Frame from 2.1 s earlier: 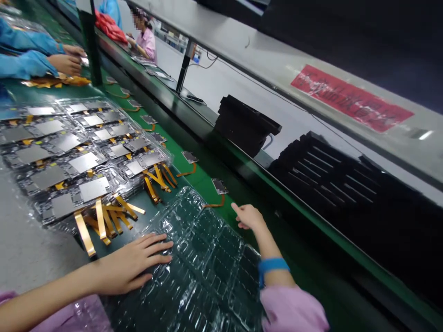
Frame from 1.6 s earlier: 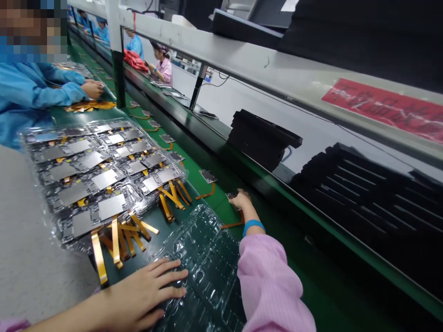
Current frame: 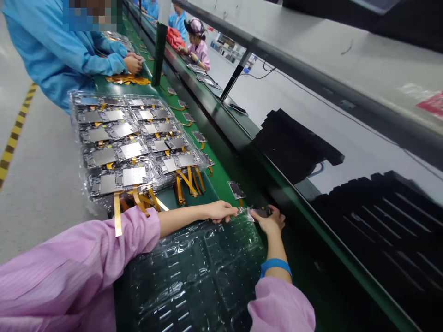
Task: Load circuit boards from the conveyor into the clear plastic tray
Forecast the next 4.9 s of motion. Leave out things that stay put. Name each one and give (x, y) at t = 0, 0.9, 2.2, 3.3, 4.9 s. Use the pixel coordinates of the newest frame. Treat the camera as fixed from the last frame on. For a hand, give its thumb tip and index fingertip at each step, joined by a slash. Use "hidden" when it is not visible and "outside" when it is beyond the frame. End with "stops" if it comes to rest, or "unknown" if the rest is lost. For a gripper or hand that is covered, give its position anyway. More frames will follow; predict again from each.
circuit board with orange ribbon: hidden (258, 220) (202, 246) (201, 256) (201, 256)
circuit board with orange ribbon: (237, 189) (237, 189) (237, 189) (259, 218) (225, 223)
circuit board with orange ribbon: (207, 160) (207, 160) (207, 160) (207, 160) (239, 219)
left hand: (239, 211)/(235, 217) (225, 207)/(217, 211) (209, 236)/(217, 222) (203, 247)/(211, 236) (214, 240)/(222, 235)

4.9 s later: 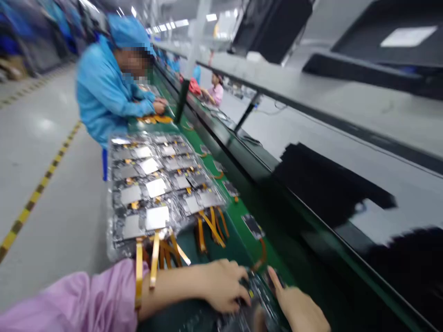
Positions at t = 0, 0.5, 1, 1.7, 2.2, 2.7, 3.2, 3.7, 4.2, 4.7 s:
circuit board with orange ribbon: (255, 288) (251, 299) (247, 311) stops
circuit board with orange ribbon: (271, 281) outside outside outside stops
circuit board with orange ribbon: (253, 226) (253, 226) (253, 226) (253, 226) (261, 261) (274, 317) outside outside stops
circuit board with orange ribbon: (230, 189) (230, 189) (230, 189) (230, 189) (230, 189) (230, 189) (230, 189) (230, 189) (230, 189) (262, 243)
left hand: (240, 311)/(250, 302) (240, 295)/(249, 290) (232, 302)/(240, 301) (232, 304)/(241, 300) (241, 296)/(250, 294) unknown

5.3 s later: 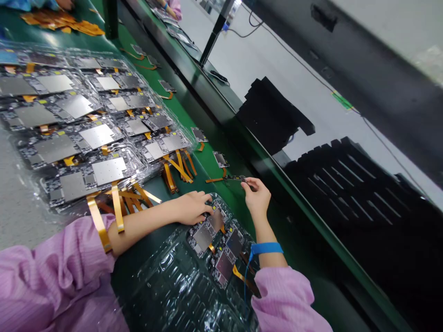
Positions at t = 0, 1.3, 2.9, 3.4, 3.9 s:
circuit board with orange ribbon: (237, 179) (240, 282) hidden hidden (245, 290)
right hand: (245, 181)/(246, 180) (253, 275)/(251, 268) unknown

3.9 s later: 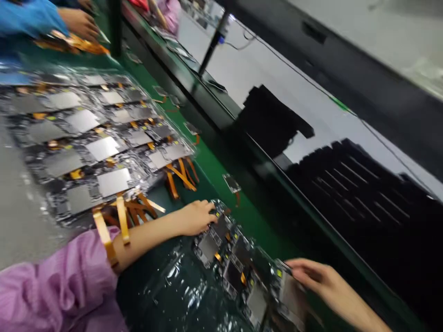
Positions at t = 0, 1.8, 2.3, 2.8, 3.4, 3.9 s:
circuit board with orange ribbon: (231, 183) hidden hidden hidden outside outside
left hand: (210, 229)/(218, 223) (217, 218)/(219, 219) (220, 231)/(224, 221) (209, 229)/(217, 225) stops

